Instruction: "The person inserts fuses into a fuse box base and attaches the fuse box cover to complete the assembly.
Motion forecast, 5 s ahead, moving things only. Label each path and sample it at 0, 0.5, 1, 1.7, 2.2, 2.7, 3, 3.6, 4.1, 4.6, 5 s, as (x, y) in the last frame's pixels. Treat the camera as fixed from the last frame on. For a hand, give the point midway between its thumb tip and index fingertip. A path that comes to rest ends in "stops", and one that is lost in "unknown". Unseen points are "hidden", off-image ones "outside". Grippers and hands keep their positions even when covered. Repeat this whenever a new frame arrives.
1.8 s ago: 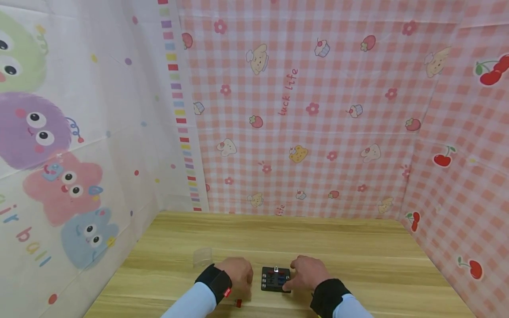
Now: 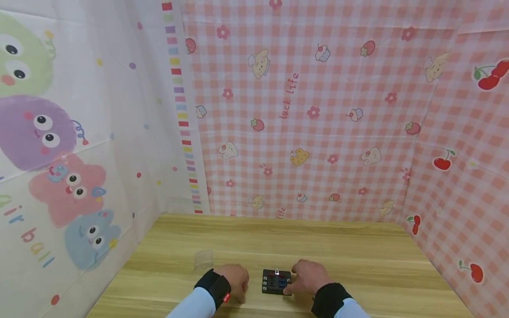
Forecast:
left hand: (242, 290) (242, 288) (241, 289) (242, 288) (243, 289) (243, 289) (243, 287) (244, 281) (248, 274) (251, 268) (255, 266)

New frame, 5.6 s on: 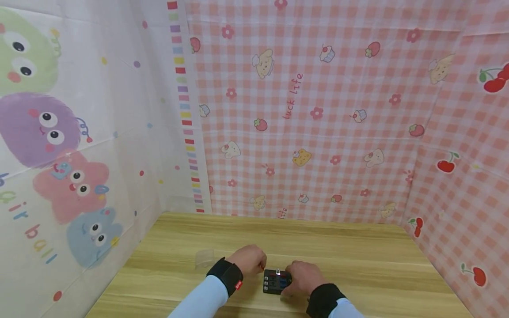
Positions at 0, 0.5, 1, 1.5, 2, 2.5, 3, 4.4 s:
red blade fuse: (262, 269) (265, 269) (268, 270) (270, 270) (271, 271) (272, 271) hidden hidden
left hand: (260, 265) (262, 265) (265, 266) (267, 266) (268, 266) (269, 267) (271, 271) (271, 274)

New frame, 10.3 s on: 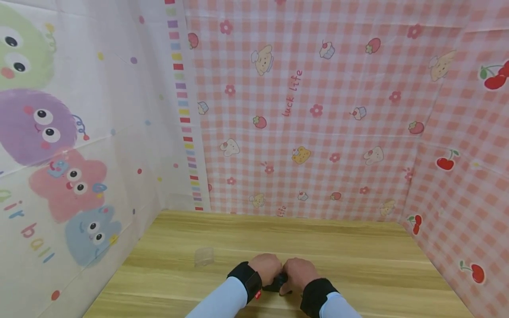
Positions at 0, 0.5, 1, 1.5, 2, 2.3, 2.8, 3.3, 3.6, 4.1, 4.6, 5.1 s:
left hand: (271, 273) (272, 273) (272, 273) (271, 273) (270, 272) (270, 271) (269, 271) (267, 272) (264, 271) (261, 270) stops

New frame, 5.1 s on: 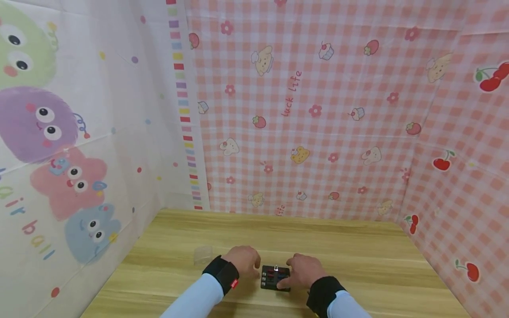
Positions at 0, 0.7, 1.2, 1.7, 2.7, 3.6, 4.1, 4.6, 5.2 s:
left hand: (257, 267) (263, 281) (266, 288) (271, 299) (272, 315) (274, 313) (275, 312) stops

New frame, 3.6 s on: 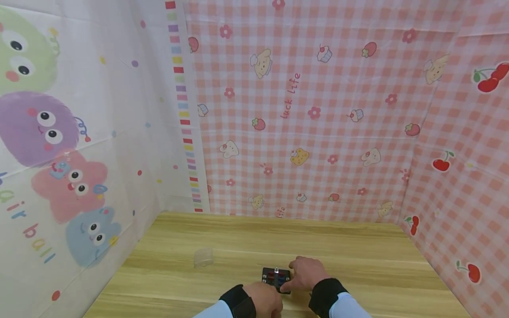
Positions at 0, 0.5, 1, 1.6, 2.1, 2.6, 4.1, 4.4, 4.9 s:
left hand: (274, 316) (275, 314) (275, 313) (274, 311) (273, 309) (269, 305) (266, 271) (268, 267) (270, 264)

